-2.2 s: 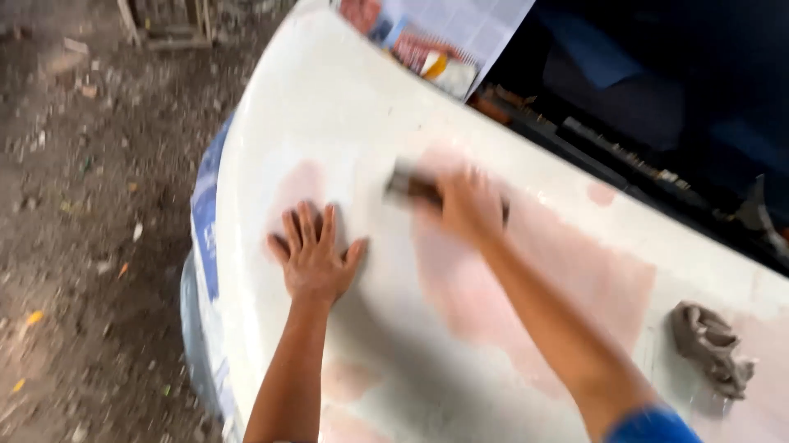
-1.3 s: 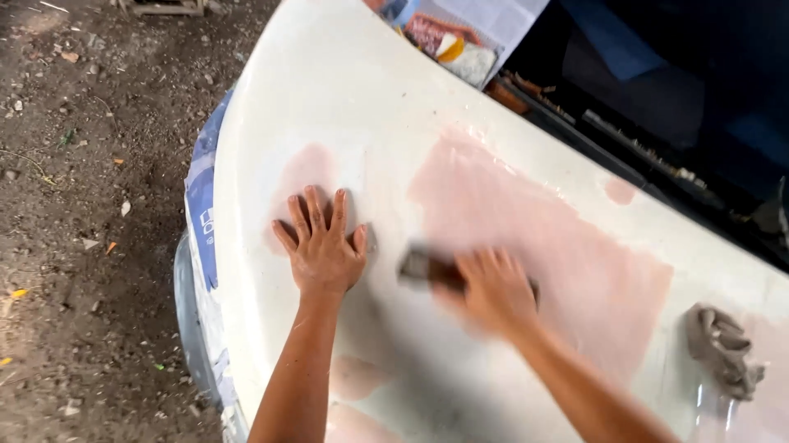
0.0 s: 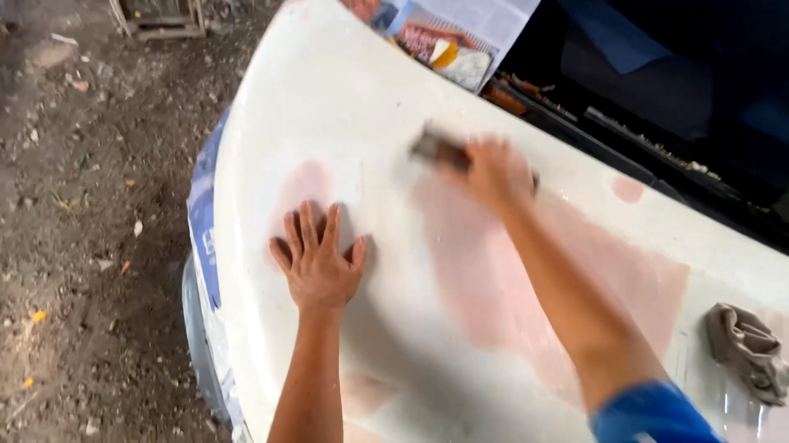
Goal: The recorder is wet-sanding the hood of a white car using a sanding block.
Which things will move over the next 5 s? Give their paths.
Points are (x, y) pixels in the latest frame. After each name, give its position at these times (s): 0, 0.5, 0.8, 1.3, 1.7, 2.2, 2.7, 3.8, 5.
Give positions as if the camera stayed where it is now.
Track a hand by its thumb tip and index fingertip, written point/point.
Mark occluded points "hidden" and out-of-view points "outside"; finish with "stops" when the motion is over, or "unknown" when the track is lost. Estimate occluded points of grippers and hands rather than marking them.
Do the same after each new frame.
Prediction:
dark rectangular sanding block: (475, 164) (509, 258) (507, 269) (449, 186) (469, 215) (518, 336) (541, 373) (506, 307) (514, 305)
right hand: (444, 182)/(469, 162) (482, 264)/(506, 237) (486, 279)/(507, 249) (423, 221)/(443, 192) (441, 237)/(459, 204) (486, 337)/(499, 300) (502, 384)/(513, 338) (479, 323)/(495, 282) (488, 318)/(504, 282)

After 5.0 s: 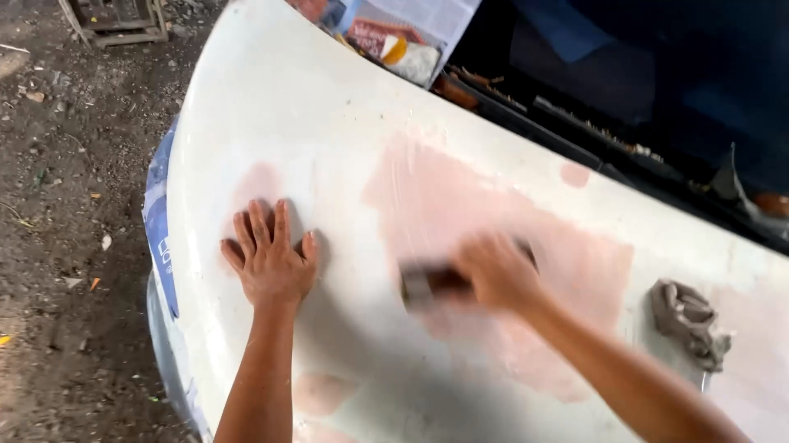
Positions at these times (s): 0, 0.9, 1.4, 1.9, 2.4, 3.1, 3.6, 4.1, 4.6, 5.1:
dark rectangular sanding block: (469, 277) (417, 194) (430, 293) (452, 336) (455, 309) (492, 328) (507, 347) (502, 283) (507, 227) (542, 195)
left hand: (312, 236)/(280, 202) (313, 236)/(279, 202) (311, 238)/(277, 204) (308, 236)/(275, 203) (309, 233)/(277, 199) (311, 233)/(277, 199) (311, 238)/(277, 202) (315, 251)/(286, 213) (332, 278)/(303, 235) (334, 283)/(305, 240)
right hand: (445, 291)/(459, 255) (387, 207)/(414, 179) (400, 307)/(421, 272) (416, 347)/(435, 301) (428, 319)/(443, 275) (459, 327)/(473, 288) (473, 350)/(488, 306) (476, 301)/(495, 270) (482, 250)/(505, 221) (514, 215)/(544, 195)

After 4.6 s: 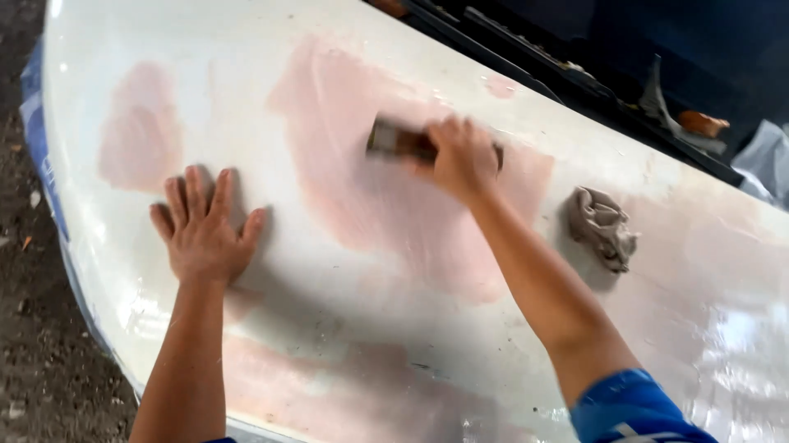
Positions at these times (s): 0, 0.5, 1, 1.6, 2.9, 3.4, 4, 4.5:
dark rectangular sanding block: (434, 146) (468, 114) (496, 131) (513, 136) (482, 310) (482, 245) (508, 268) (483, 217)
left hand: (259, 208)/(223, 166) (262, 214)/(226, 172) (264, 217)/(224, 178) (266, 217)/(223, 180) (265, 213)/(222, 171) (343, 188)/(316, 146) (345, 179)/(312, 136) (342, 176)/(310, 131)
right hand: (411, 171)/(432, 141) (442, 137)/(470, 115) (468, 153)/(497, 131) (483, 158)/(512, 133) (448, 309)/(467, 275) (455, 254)/(477, 223) (475, 275)/(495, 244) (456, 228)/(476, 193)

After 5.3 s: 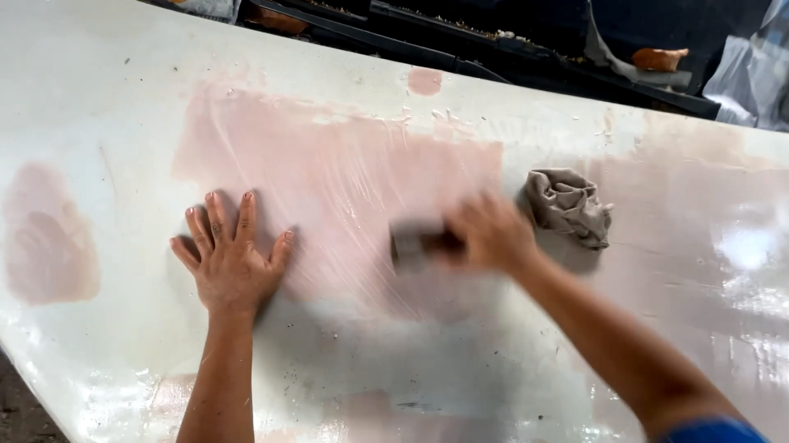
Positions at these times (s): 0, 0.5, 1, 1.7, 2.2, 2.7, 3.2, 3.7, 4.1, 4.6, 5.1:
dark rectangular sanding block: (459, 241) (474, 312) (479, 322) (468, 301) (478, 293) (441, 260) (432, 257) (432, 262) (450, 277) stops
left hand: (291, 234)/(249, 194) (295, 234)/(255, 193) (282, 230)/(247, 193) (269, 232)/(231, 198) (301, 250)/(252, 213) (316, 292)/(266, 248) (310, 295)/(261, 252) stops
right hand: (435, 252)/(451, 217) (441, 321)/(454, 281) (443, 336)/(451, 292) (435, 325)/(450, 285) (442, 318)/(457, 278) (421, 277)/(437, 243) (419, 274)/(433, 240) (417, 274)/(433, 243) (417, 291)/(438, 257) (418, 297)/(440, 259) (419, 299)/(440, 258)

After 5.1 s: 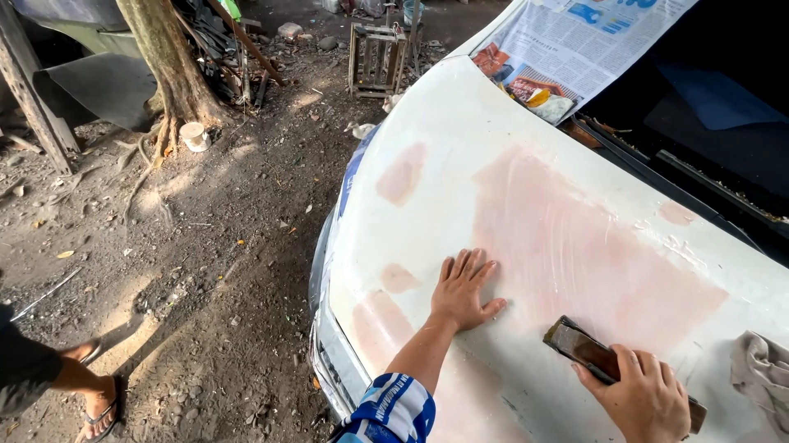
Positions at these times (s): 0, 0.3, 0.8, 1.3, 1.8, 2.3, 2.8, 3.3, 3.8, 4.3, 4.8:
dark rectangular sanding block: (623, 374) (624, 375) (629, 374) (628, 374) (630, 375) (631, 374) (633, 378) (619, 346) (598, 356) (584, 292) (548, 237)
left hand: (503, 302)/(492, 261) (504, 303)/(492, 262) (505, 304)/(492, 263) (504, 304)/(493, 264) (505, 305)/(493, 265) (507, 305)/(494, 265) (506, 306)/(494, 267) (503, 310)/(492, 268) (495, 301)/(481, 261) (459, 270)/(447, 235) (451, 257)/(436, 224)
right hand: (581, 369)/(620, 352) (584, 367)/(621, 352) (587, 366)/(623, 353) (587, 367)/(624, 354) (588, 369)/(625, 355) (590, 370)/(626, 354) (590, 372)/(628, 358) (581, 346)/(610, 322) (565, 348)/(589, 322) (553, 302)/(578, 281) (522, 261)/(546, 246)

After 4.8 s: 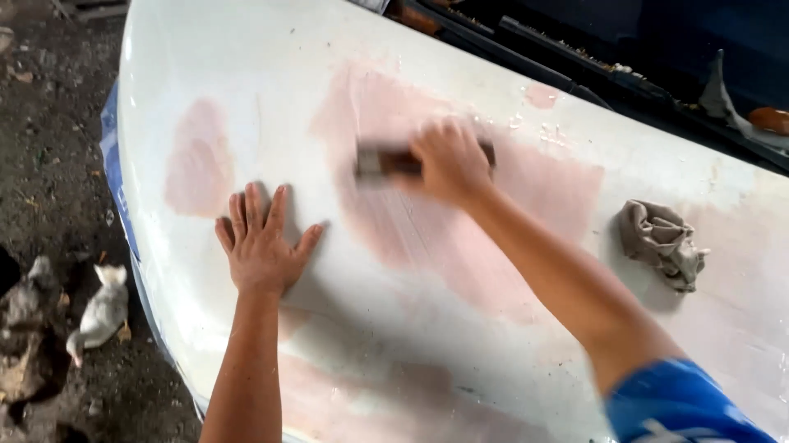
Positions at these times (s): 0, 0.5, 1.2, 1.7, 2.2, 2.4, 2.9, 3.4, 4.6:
dark rectangular sanding block: (424, 160) (401, 145) (432, 221) (399, 160) (389, 117) (459, 288) (433, 274) (390, 227) (485, 310)
left hand: (320, 232)/(280, 191) (318, 232)/(281, 193) (322, 239)/(286, 199) (318, 235)/(282, 194) (315, 235)/(281, 196) (312, 236)/(280, 197) (297, 232)/(275, 199) (291, 230)/(272, 196) (309, 230)/(284, 193)
right hand: (405, 202)/(424, 171) (379, 177)/(401, 142) (407, 246)/(423, 208) (380, 193)/(394, 155) (370, 158)/(387, 127) (419, 297)/(431, 256) (400, 289)/(415, 247) (365, 248)/(380, 207) (447, 302)/(465, 264)

